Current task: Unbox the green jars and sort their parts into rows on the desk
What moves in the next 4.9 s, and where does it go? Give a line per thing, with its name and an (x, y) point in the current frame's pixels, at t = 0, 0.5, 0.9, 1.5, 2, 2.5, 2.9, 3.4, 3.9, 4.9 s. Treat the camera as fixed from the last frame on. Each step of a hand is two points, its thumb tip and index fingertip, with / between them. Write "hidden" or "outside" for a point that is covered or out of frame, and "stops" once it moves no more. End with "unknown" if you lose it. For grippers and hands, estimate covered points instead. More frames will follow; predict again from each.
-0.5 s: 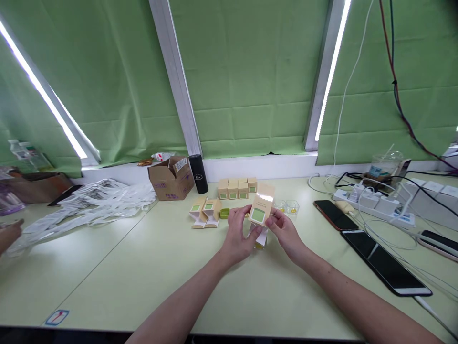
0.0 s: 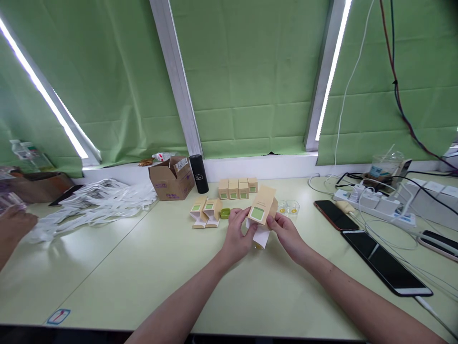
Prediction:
tan carton with green label: (261, 211) (263, 212) (265, 215) (253, 203) (248, 208) (207, 228) (204, 239) (206, 240) (203, 234) (207, 237)
green jar cap: (260, 236) (260, 236) (260, 236) (260, 236) (260, 236) (260, 236) (260, 236) (260, 236) (260, 236) (253, 219)
clear square jar base: (260, 245) (260, 245) (260, 245) (260, 245) (260, 245) (260, 245) (260, 245) (260, 245) (260, 245) (259, 220)
left hand: (255, 222)/(256, 210) (250, 219)/(253, 208) (248, 213)/(250, 214) (243, 212)/(241, 212) (238, 211)/(238, 210) (205, 228)/(194, 236) (200, 240)/(189, 252) (199, 240)/(190, 255) (229, 245)/(231, 230) (259, 222)/(260, 219)
right hand: (269, 216)/(259, 217) (271, 214)/(264, 213) (270, 214)/(266, 213) (270, 216)/(268, 210) (269, 217)/(268, 211) (269, 217)/(267, 213) (267, 220)/(265, 215) (266, 221)/(264, 217) (269, 223)/(264, 217) (264, 233)/(260, 215)

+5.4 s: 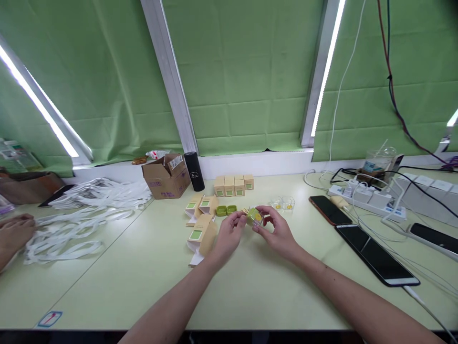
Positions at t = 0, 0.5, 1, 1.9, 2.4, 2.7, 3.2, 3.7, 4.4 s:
green jar cap: (254, 216) (257, 212) (254, 216) (250, 223) (252, 225) (250, 225) (234, 211) stops
clear square jar base: (254, 218) (259, 216) (254, 214) (251, 228) (256, 229) (255, 227) (255, 218) (262, 211) (291, 207)
left hand: (246, 215)/(249, 218) (246, 220)/(249, 212) (251, 222)/(246, 214) (254, 232)/(251, 217) (248, 223)/(252, 220) (246, 222)/(250, 224) (229, 207)/(230, 210) (233, 209)/(233, 213) (235, 210)/(234, 213)
right hand: (254, 225)/(256, 211) (267, 212)/(261, 209) (257, 224)/(259, 209) (256, 231)/(252, 214) (254, 235)/(251, 218) (252, 234)/(250, 217) (259, 225)/(256, 212) (265, 218)/(265, 204) (298, 212)/(293, 203)

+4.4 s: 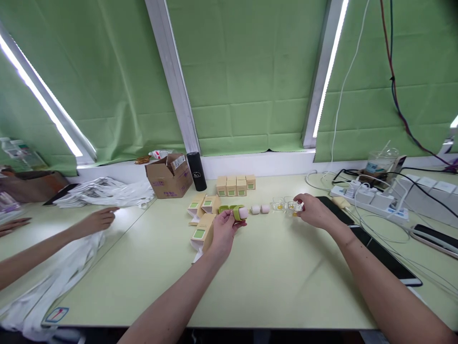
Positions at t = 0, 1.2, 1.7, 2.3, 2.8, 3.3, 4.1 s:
green jar cap: (237, 213) (238, 213) (238, 213) (238, 214) (239, 214) (240, 215) (246, 210)
left hand: (237, 210)/(237, 213) (238, 210)/(236, 213) (237, 210)/(236, 213) (237, 210)/(236, 213) (239, 210)/(238, 214) (242, 213)/(239, 214) (245, 216)/(238, 207)
right hand: (300, 212)/(294, 204) (299, 212)/(292, 200) (297, 212)/(290, 199) (288, 215)/(280, 205) (292, 211)/(292, 216) (284, 212)/(281, 214) (251, 219)/(253, 207)

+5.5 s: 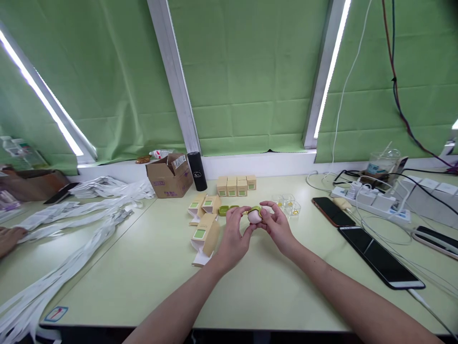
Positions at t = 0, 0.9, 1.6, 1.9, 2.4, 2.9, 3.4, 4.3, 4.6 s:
green jar cap: (255, 212) (247, 220) (247, 220) (246, 221) (249, 220) (251, 218) (248, 215) stops
white inner jar cup: (254, 217) (253, 220) (254, 221) (253, 220) (255, 216) (258, 209) (271, 201) (272, 206) (271, 206)
left hand: (252, 225)/(251, 211) (250, 223)/(254, 211) (249, 223)/(254, 212) (247, 223)/(256, 214) (253, 228)/(253, 211) (254, 224)/(251, 211) (248, 222)/(245, 207) stops
right hand: (262, 209)/(262, 206) (257, 224)/(249, 214) (256, 225)/(248, 216) (255, 224)/(246, 215) (257, 221)/(252, 213) (262, 208)/(257, 206) (279, 196)/(269, 199) (276, 210)/(268, 205) (272, 219)/(266, 215)

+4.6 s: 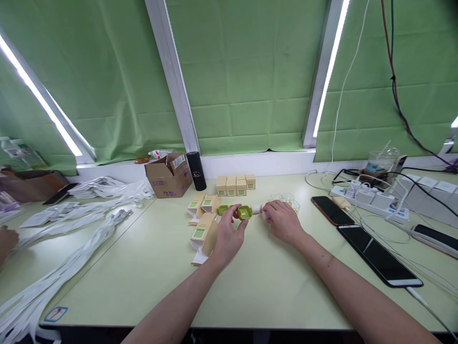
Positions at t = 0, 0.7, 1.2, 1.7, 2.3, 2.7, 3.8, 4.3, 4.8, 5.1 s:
green jar cap: (244, 212) (244, 212) (244, 212) (244, 212) (244, 212) (245, 212) (255, 218) (257, 218) (255, 221) (254, 222)
left hand: (245, 219)/(242, 206) (245, 219)/(241, 206) (244, 219)/(240, 206) (244, 219)/(240, 206) (245, 219)/(241, 206) (245, 219)/(241, 206) (248, 217)/(248, 213) (249, 219)/(250, 216) (247, 220)/(248, 220) (248, 222)/(249, 222)
right hand: (271, 218)/(265, 215) (272, 215)/(261, 208) (273, 215)/(263, 210) (265, 221)/(255, 211) (257, 222)/(254, 206) (263, 217)/(255, 211) (253, 226)/(253, 211) (254, 225)/(253, 210) (253, 228)/(249, 213) (253, 229)/(249, 213)

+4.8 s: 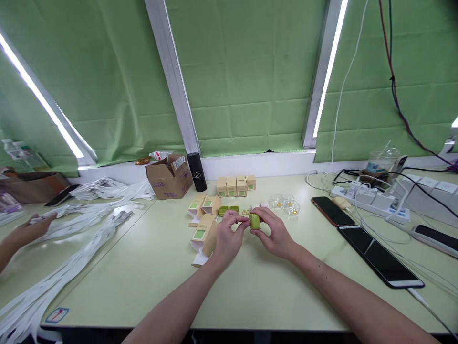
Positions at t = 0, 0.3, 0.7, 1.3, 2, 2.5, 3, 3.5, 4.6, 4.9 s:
green jar cap: (255, 222) (255, 222) (254, 224) (253, 218) (252, 218) (252, 222) (254, 222) (254, 219) (240, 208) (236, 207)
left hand: (248, 221)/(248, 221) (248, 223)/(249, 223) (250, 224)/(249, 226) (252, 223)/(248, 208) (251, 225)/(251, 212) (252, 226)/(255, 215) (253, 227)/(256, 215) (252, 225)/(253, 212) (236, 207)/(239, 213) (233, 206)/(236, 214)
right hand: (253, 229)/(249, 213) (253, 230)/(249, 214) (253, 231)/(248, 216) (254, 224)/(253, 204) (260, 224)/(253, 211) (261, 220)/(252, 220) (261, 219)/(255, 223) (261, 220)/(258, 227) (265, 217)/(259, 219) (263, 214)/(260, 217)

